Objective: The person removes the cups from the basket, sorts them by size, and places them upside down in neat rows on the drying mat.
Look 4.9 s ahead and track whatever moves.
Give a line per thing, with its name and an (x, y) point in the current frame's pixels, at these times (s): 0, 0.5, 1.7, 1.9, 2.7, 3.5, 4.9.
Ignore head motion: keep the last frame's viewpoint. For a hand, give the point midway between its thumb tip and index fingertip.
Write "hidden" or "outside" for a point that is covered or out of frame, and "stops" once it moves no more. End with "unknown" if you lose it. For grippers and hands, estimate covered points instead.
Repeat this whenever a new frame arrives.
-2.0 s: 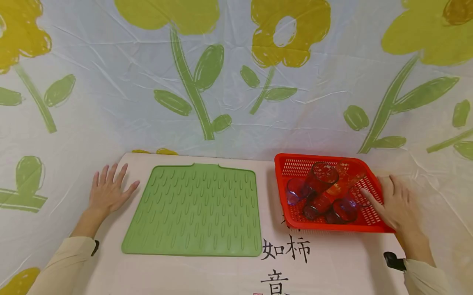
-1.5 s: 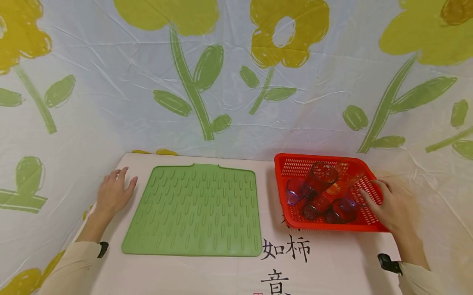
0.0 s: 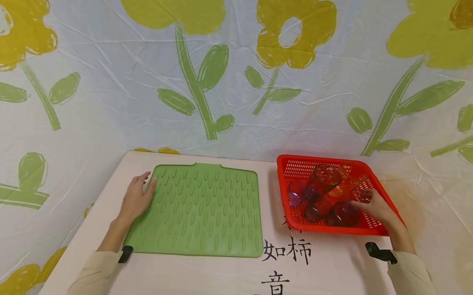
small clear blue cup: (354, 205) (362, 202) (358, 190) (349, 187) (306, 183) (265, 182) (233, 187)
left hand: (151, 176) (152, 177) (161, 172) (169, 172) (198, 176) (229, 183) (229, 188)
right hand: (359, 197) (364, 197) (355, 183) (345, 182) (304, 176) (261, 178) (237, 184)

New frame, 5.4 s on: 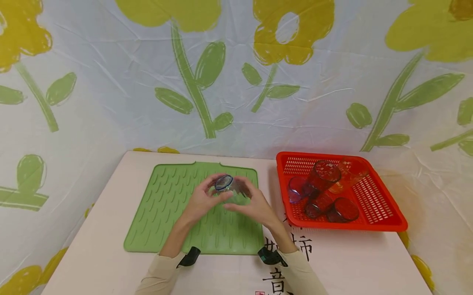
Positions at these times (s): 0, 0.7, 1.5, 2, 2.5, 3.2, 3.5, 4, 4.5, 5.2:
small clear blue cup: (228, 186) (227, 188) (221, 175) (212, 168) (203, 164) (187, 166) (180, 170) (172, 173) (168, 173) (164, 173)
left hand: (229, 185) (227, 186) (189, 181) (168, 182) (154, 187) (151, 193) stops
right hand: (229, 193) (223, 191) (216, 175) (208, 167) (200, 162) (182, 165) (177, 167) (169, 171) (165, 172) (161, 174)

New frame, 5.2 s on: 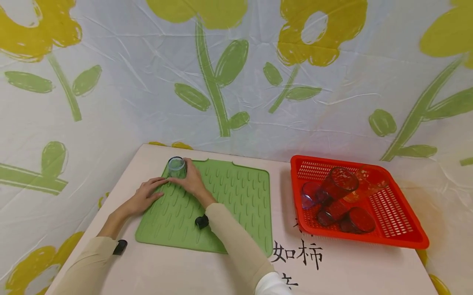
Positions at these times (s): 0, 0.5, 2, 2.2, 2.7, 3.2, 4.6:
right hand: (175, 169) (175, 169) (207, 172) (214, 173) (238, 173) (269, 169) (309, 189)

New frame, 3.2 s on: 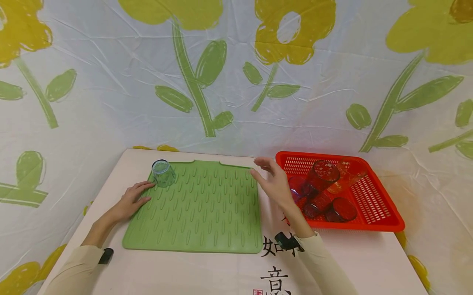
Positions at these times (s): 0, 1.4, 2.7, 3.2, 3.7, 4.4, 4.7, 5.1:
small clear blue cup: (297, 189) (295, 187) (295, 186) (296, 184) (298, 181) (291, 175) (281, 174) (269, 173)
right hand: (254, 166) (294, 184) (293, 187) (296, 185) (296, 177) (288, 169) (279, 169) (267, 169)

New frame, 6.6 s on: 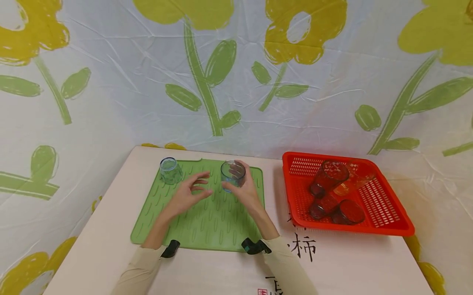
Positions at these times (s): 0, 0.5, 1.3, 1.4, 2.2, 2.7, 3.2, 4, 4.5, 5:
small clear blue cup: (233, 175) (222, 177) (219, 181) (218, 181) (213, 183) (212, 180) (211, 172) (203, 169) (198, 170) (196, 170)
left hand: (212, 183) (220, 182) (213, 183) (212, 183) (217, 179) (204, 176) (189, 180) (168, 188) (160, 189) (160, 190)
right hand: (231, 172) (220, 173) (220, 175) (219, 178) (208, 187) (206, 181) (208, 171) (199, 168) (195, 168) (193, 169)

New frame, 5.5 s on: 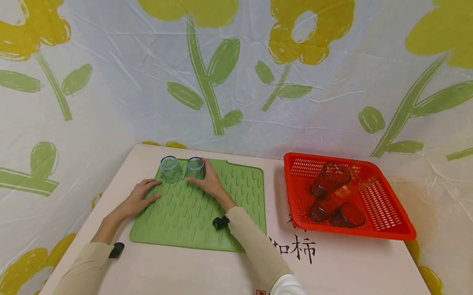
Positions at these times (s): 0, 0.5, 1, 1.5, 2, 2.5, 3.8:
right hand: (193, 168) (195, 170) (203, 176) (213, 181) (225, 182) (246, 182) (315, 192)

